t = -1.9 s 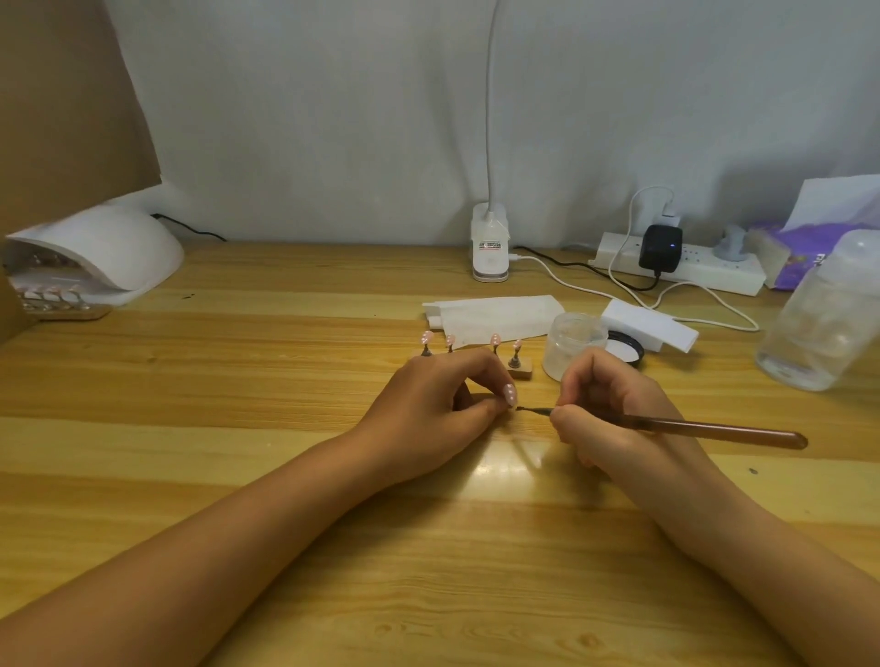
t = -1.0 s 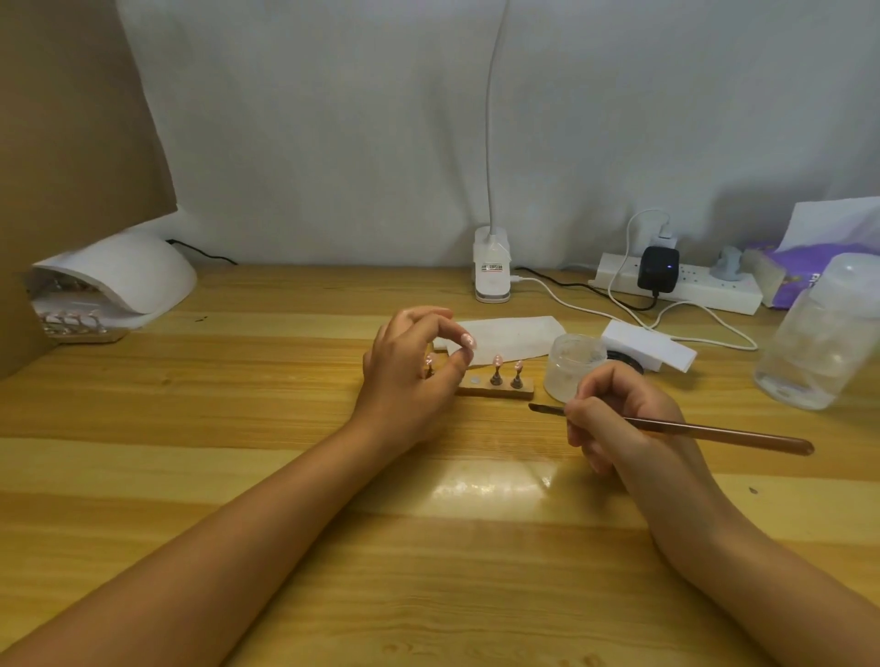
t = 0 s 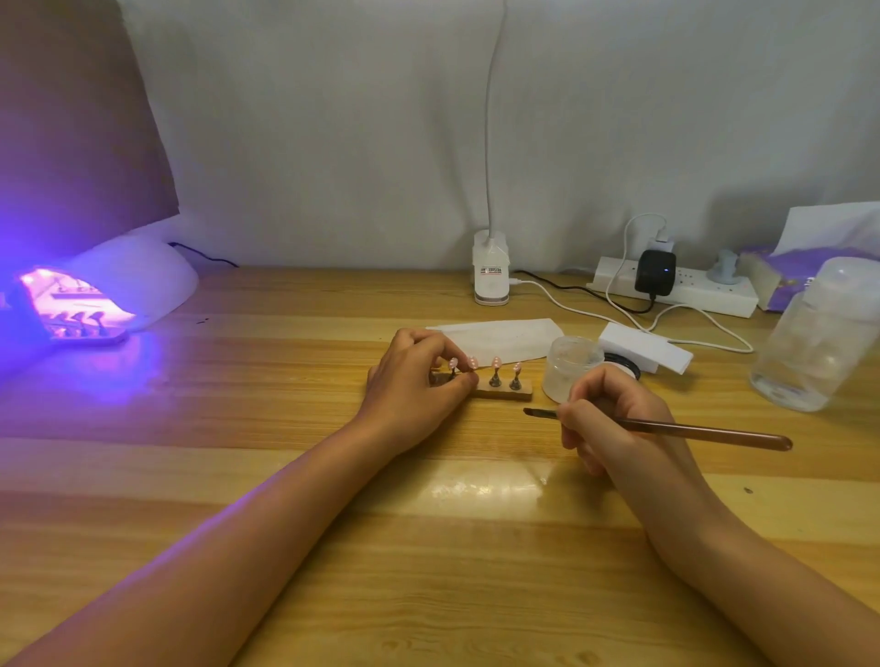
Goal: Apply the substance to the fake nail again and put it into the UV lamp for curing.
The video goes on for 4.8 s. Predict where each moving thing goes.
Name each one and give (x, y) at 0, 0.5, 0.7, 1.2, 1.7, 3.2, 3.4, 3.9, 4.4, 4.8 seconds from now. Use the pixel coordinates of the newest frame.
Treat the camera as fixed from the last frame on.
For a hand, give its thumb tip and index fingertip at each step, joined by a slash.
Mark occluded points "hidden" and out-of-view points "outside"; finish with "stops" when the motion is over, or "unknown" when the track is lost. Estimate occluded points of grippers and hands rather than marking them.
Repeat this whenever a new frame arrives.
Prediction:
copper-handled nail brush: (659, 429) (662, 426) (661, 425) (667, 424) (663, 424) (702, 417) (704, 411) (677, 406) (672, 404) (664, 407)
wooden nail holder strip: (469, 388) (470, 390) (471, 390) (467, 392) (467, 392) hidden (449, 380) stops
pink fake nail on metal stand: (473, 367) (473, 372) (474, 372) (469, 376) (468, 377) (450, 363) stops
pink fake nail on metal stand: (495, 373) (495, 373) (495, 373) (492, 378) (491, 378) (521, 428) (512, 422) (502, 406) (508, 412) (509, 412)
pink fake nail on metal stand: (516, 375) (516, 375) (516, 375) (514, 381) (512, 381) (493, 369) stops
left hand: (479, 375)/(474, 364) (482, 376)/(478, 370) (484, 377)/(480, 373) (480, 384)/(474, 375) (472, 395)/(474, 360) (520, 430)/(514, 426) (514, 426)/(509, 421) (504, 415)/(504, 410) (511, 419)/(511, 415) (512, 416)/(514, 413)
right hand: (551, 405)/(554, 409) (555, 401)/(559, 409) (555, 401)/(558, 407) (560, 395)/(565, 400) (562, 391)/(565, 394) (593, 367)/(603, 365) (611, 359)/(623, 350) (607, 379)/(614, 365) (606, 378)/(608, 374) (597, 378)/(600, 374)

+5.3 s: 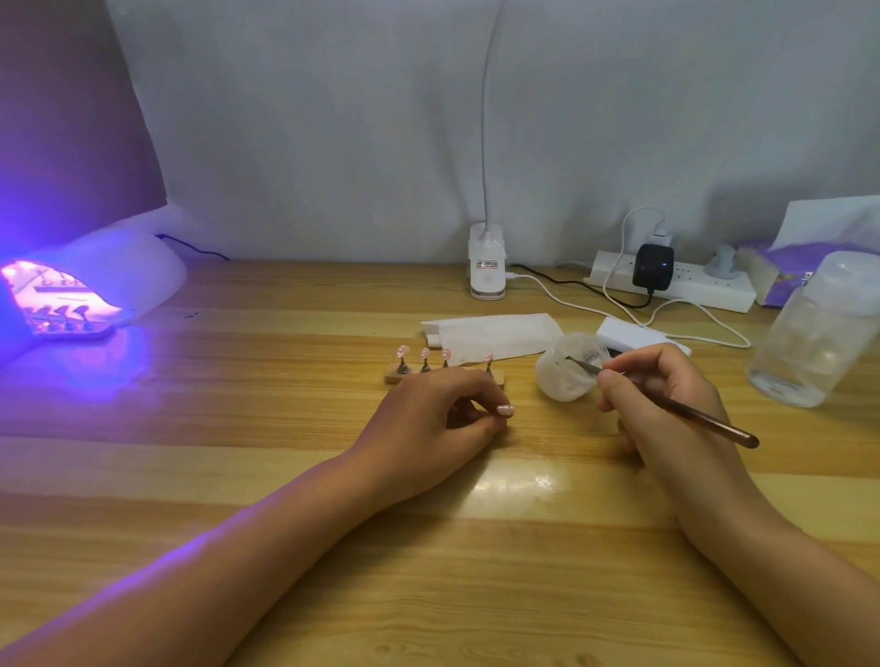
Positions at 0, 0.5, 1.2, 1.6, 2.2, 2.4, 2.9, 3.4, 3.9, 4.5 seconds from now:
copper-handled nail brush: (663, 400) (667, 411) (652, 411) (648, 418) (633, 428) (637, 428) (639, 432) (632, 433) (647, 432) (657, 406)
right hand: (598, 370)/(603, 361) (590, 367)/(589, 346) (560, 390)/(553, 400) (548, 407)/(552, 407) (538, 417)/(545, 415) (541, 420)/(549, 417) (542, 408)/(542, 398) (537, 415)/(544, 414) (551, 419)/(553, 420) (602, 375)/(592, 360)

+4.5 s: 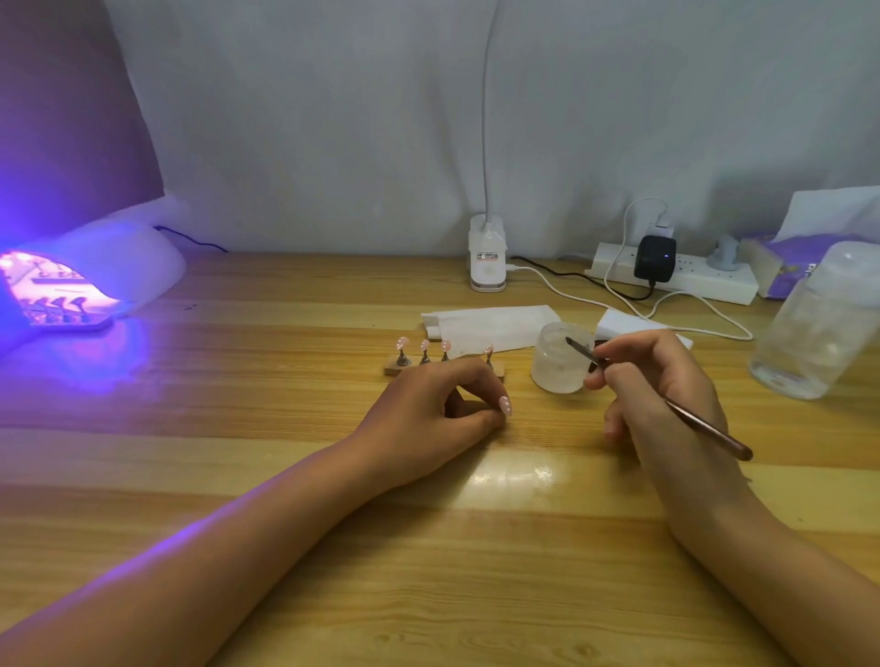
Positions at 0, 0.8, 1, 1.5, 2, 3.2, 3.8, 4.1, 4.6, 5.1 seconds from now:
copper-handled nail brush: (659, 397) (639, 399) (638, 400) (640, 393) (636, 428) (642, 429) (638, 411) (636, 412) (631, 413) (646, 409)
small frosted gel jar: (562, 358) (561, 363) (561, 362) (546, 356) stops
right hand: (603, 366)/(593, 351) (580, 378)/(588, 367) (580, 378)/(588, 367) (588, 360)/(582, 344) (537, 406)/(545, 402) (541, 419)/(548, 414) (548, 381)/(563, 400) (546, 386)/(557, 401) (545, 384)/(558, 401) (558, 374)/(565, 390)

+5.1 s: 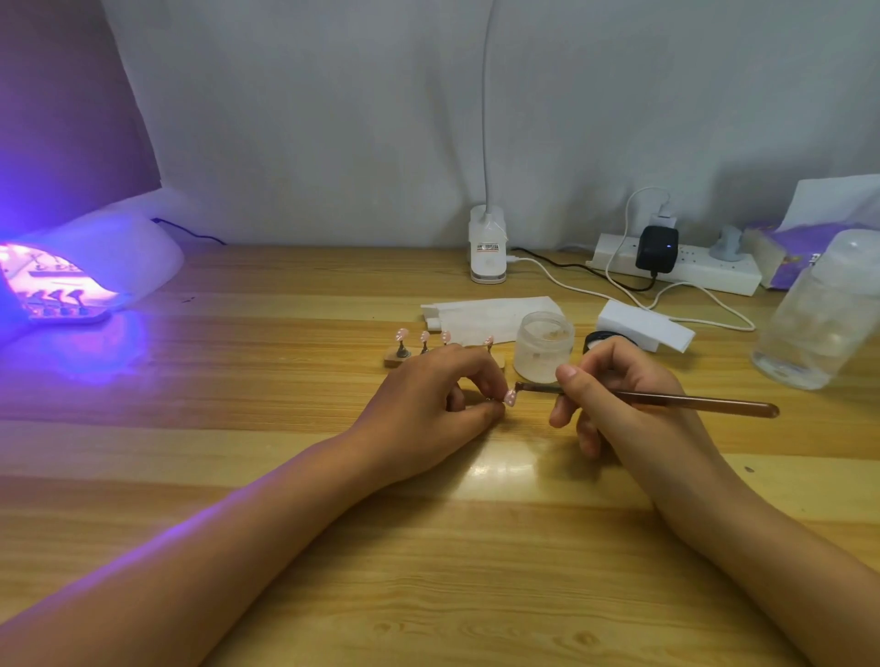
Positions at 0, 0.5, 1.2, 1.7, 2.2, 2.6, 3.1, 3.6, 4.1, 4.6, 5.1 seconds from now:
copper-handled nail brush: (648, 399) (651, 398) (656, 397) (635, 414) (633, 422) (647, 416) (658, 419) (636, 429) (649, 412) (578, 426) (589, 433)
left hand: (503, 409)/(509, 402) (502, 409)/(507, 401) (506, 404)/(507, 398) (497, 402)/(507, 396) (497, 401)/(507, 397) (497, 402)/(507, 400) (493, 400)/(507, 398) (495, 402)/(505, 397) (498, 400)/(507, 396) (511, 408)/(512, 391) (502, 389)/(498, 359)
right hand: (559, 364)/(565, 381) (561, 362)/(570, 378) (563, 365)/(573, 377) (538, 390)/(548, 387) (531, 402)/(546, 396) (543, 399)/(554, 397) (549, 402)/(561, 398) (533, 413)/(547, 403) (569, 349)/(557, 346) (513, 427)/(524, 358) (519, 413)/(538, 355)

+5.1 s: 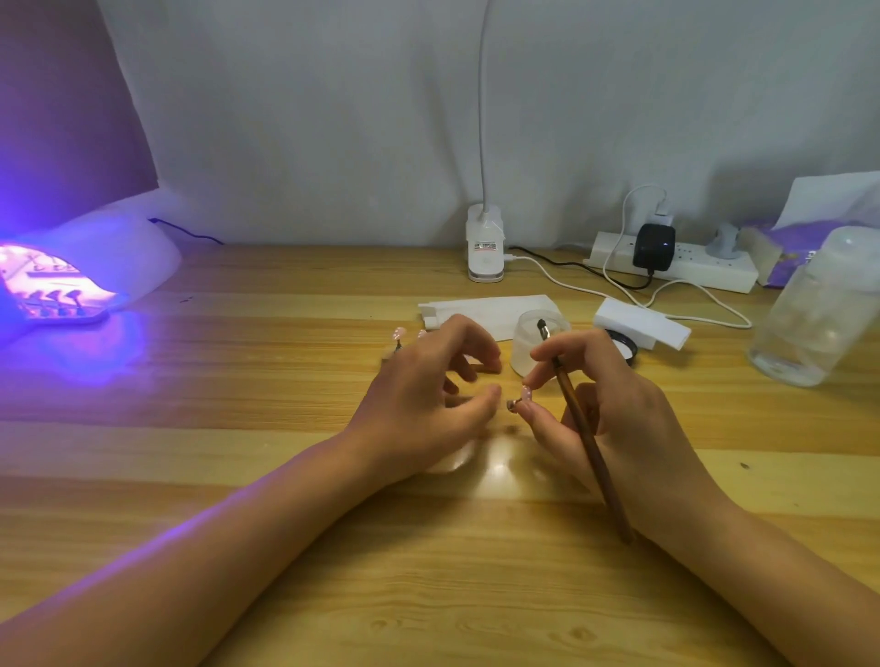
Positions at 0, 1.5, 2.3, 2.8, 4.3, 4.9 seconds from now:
copper-handled nail brush: (584, 430) (580, 433) (573, 430) (574, 431) (570, 444) (639, 378)
wooden nail holder strip: (441, 359) (489, 403) (481, 398) (464, 386) (443, 373) (443, 373)
pink fake nail on metal stand: hidden (495, 396) (483, 390) (464, 372) hidden (449, 350)
pink fake nail on metal stand: (521, 399) (521, 398) (512, 395) (491, 376) hidden (476, 351)
pink fake nail on metal stand: hidden (543, 395) (534, 394) (532, 393) (521, 401) (517, 396)
left hand: (498, 387)/(494, 357) (497, 411)/(489, 386) (490, 403)/(484, 381) (475, 392)/(463, 371) (521, 409)/(524, 393) (512, 407)/(518, 397)
right hand: (515, 410)/(533, 353) (521, 411)/(534, 355) (526, 410)/(535, 357) (525, 408)/(534, 355) (507, 411)/(525, 366) (595, 344)/(605, 341)

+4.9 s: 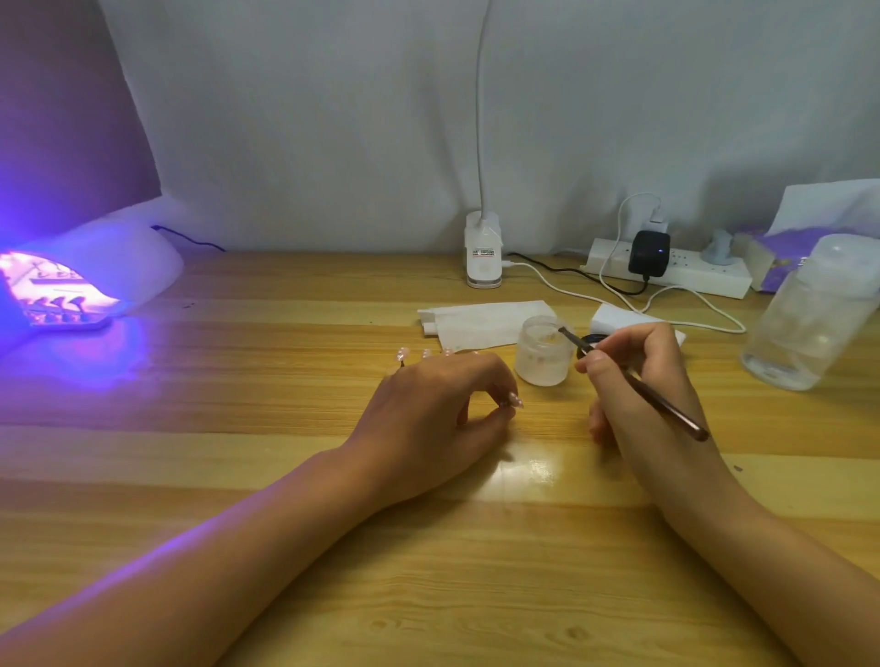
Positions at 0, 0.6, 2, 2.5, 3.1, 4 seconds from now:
copper-handled nail brush: (634, 382) (636, 380) (628, 388) (626, 388) (623, 406) (648, 413)
right hand: (591, 348)/(600, 346) (591, 343)/(601, 347) (577, 357)/(582, 360) (575, 354)/(580, 357) (551, 369)/(560, 341) (540, 377)/(555, 381)

